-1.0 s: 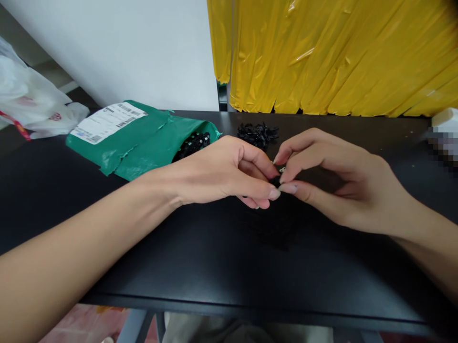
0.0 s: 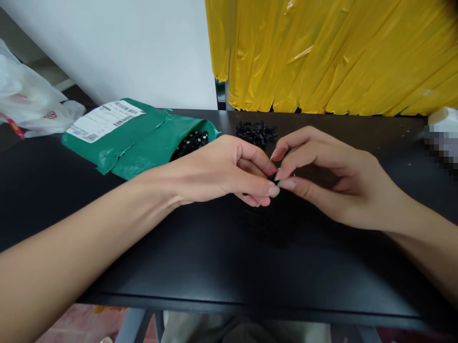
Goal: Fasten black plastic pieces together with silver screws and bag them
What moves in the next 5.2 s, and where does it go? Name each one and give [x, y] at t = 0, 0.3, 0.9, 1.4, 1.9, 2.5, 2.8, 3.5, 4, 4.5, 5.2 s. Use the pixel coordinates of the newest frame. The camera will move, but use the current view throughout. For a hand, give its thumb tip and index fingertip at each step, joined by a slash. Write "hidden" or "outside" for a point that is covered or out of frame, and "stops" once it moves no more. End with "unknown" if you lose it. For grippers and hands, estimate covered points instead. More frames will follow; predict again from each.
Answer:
black plastic piece assembly with silver screws: [275, 178] [276, 180] [280, 178] [278, 178] [279, 176] [278, 179] [278, 172] [294, 161] [295, 164] [299, 159] [306, 157]
left hand: [281, 199]/[281, 185] [284, 198]/[284, 186] [286, 205]/[286, 185] [286, 204]/[286, 187] [284, 193]/[283, 182] [284, 195]/[285, 185] [283, 187]/[282, 177] [298, 170]/[293, 179] [301, 168]/[292, 162] [320, 149]/[293, 161] [343, 153]/[302, 157]
right hand: [281, 184]/[282, 186] [282, 180]/[275, 187] [285, 187]/[274, 180] [282, 187]/[281, 184] [285, 189]/[286, 178] [284, 181]/[275, 183] [282, 183]/[271, 167] [296, 163]/[287, 147] [291, 163]/[284, 151] [303, 161]/[310, 150] [305, 160]/[317, 150]

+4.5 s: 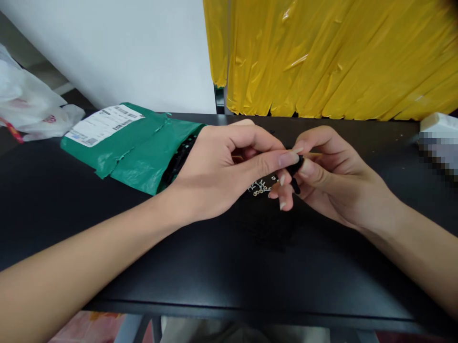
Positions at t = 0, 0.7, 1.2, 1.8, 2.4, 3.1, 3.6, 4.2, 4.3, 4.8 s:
black plastic piece assembly with silver screws: [295, 166] [301, 164] [302, 162] [300, 165] [302, 164] [301, 161] [307, 159] [311, 156] [308, 159] [306, 162]
left hand: [314, 157]/[289, 168] [335, 161]/[297, 164] [331, 164]/[297, 156] [329, 158]/[301, 166] [356, 168]/[300, 174] [332, 172]/[304, 159] [347, 179]/[317, 157] [352, 163]/[312, 161] [342, 164]/[309, 172] [356, 172]/[311, 162]
right hand: [298, 168]/[304, 158] [300, 167]/[311, 158] [299, 166]/[311, 156] [296, 165]/[309, 157] [296, 164]/[306, 156] [291, 166]/[308, 157] [301, 165]/[317, 156] [302, 159]/[314, 152] [307, 160]/[314, 151] [308, 164]/[312, 161]

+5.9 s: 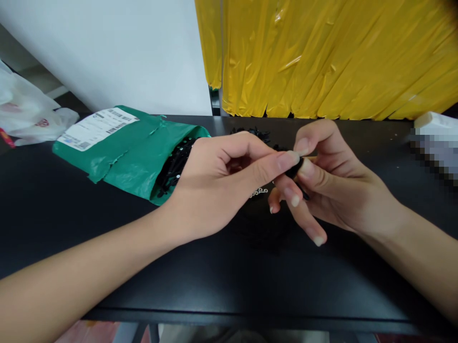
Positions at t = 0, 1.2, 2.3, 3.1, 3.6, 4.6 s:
left hand: [334, 170]/[290, 187] [334, 187]/[314, 178] [331, 185]/[312, 171] [331, 177]/[299, 177] [327, 184]/[298, 160] [334, 183]/[309, 168]
right hand: [287, 167]/[302, 159] [300, 174]/[310, 166] [301, 167]/[313, 161] [294, 165]/[304, 159] [294, 164]/[307, 156] [294, 165]/[305, 162]

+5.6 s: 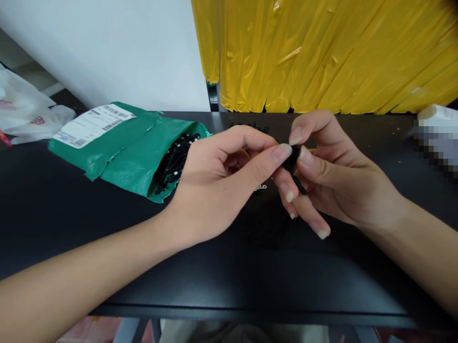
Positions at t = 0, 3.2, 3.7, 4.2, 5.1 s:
black plastic piece assembly with silver screws: [292, 159] [221, 147] stops

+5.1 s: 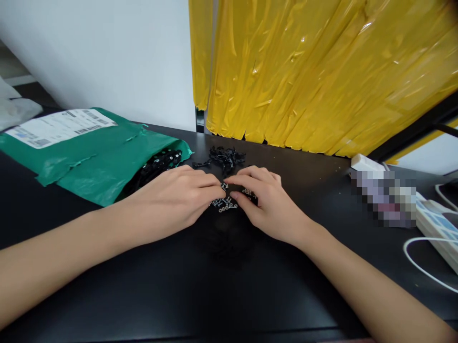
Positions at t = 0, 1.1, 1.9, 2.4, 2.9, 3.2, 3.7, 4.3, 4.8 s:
black plastic piece assembly with silver screws: [202, 165] [202, 165] [202, 165] [232, 169] [236, 172] [234, 176] [235, 182] [232, 186] [232, 189]
right hand: [234, 193]/[223, 186] [231, 190]/[220, 178] [243, 185]/[230, 181] [243, 177]/[233, 169] [237, 181]/[228, 171] [232, 183]/[229, 189] [231, 189]/[228, 196] [225, 198]/[225, 199] [226, 200]/[224, 201]

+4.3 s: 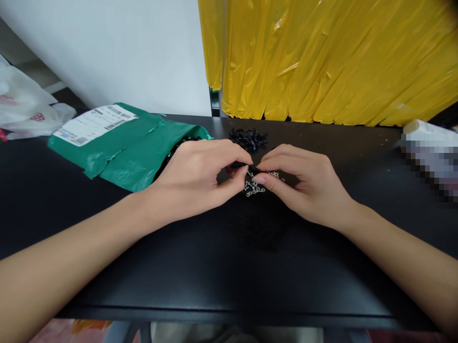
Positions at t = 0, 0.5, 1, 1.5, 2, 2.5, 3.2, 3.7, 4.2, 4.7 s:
left hand: [243, 166]/[251, 169] [242, 170]/[249, 173] [244, 170]/[250, 172] [246, 174]/[249, 174] [247, 176]/[249, 176] [245, 178]/[248, 178] [244, 178]/[244, 183] stops
right hand: [254, 179]/[252, 181] [254, 181]/[252, 183] [257, 179]/[254, 180] [256, 181]/[255, 181] [256, 183]/[255, 183] [254, 186]/[253, 185] [254, 186]/[254, 188] stops

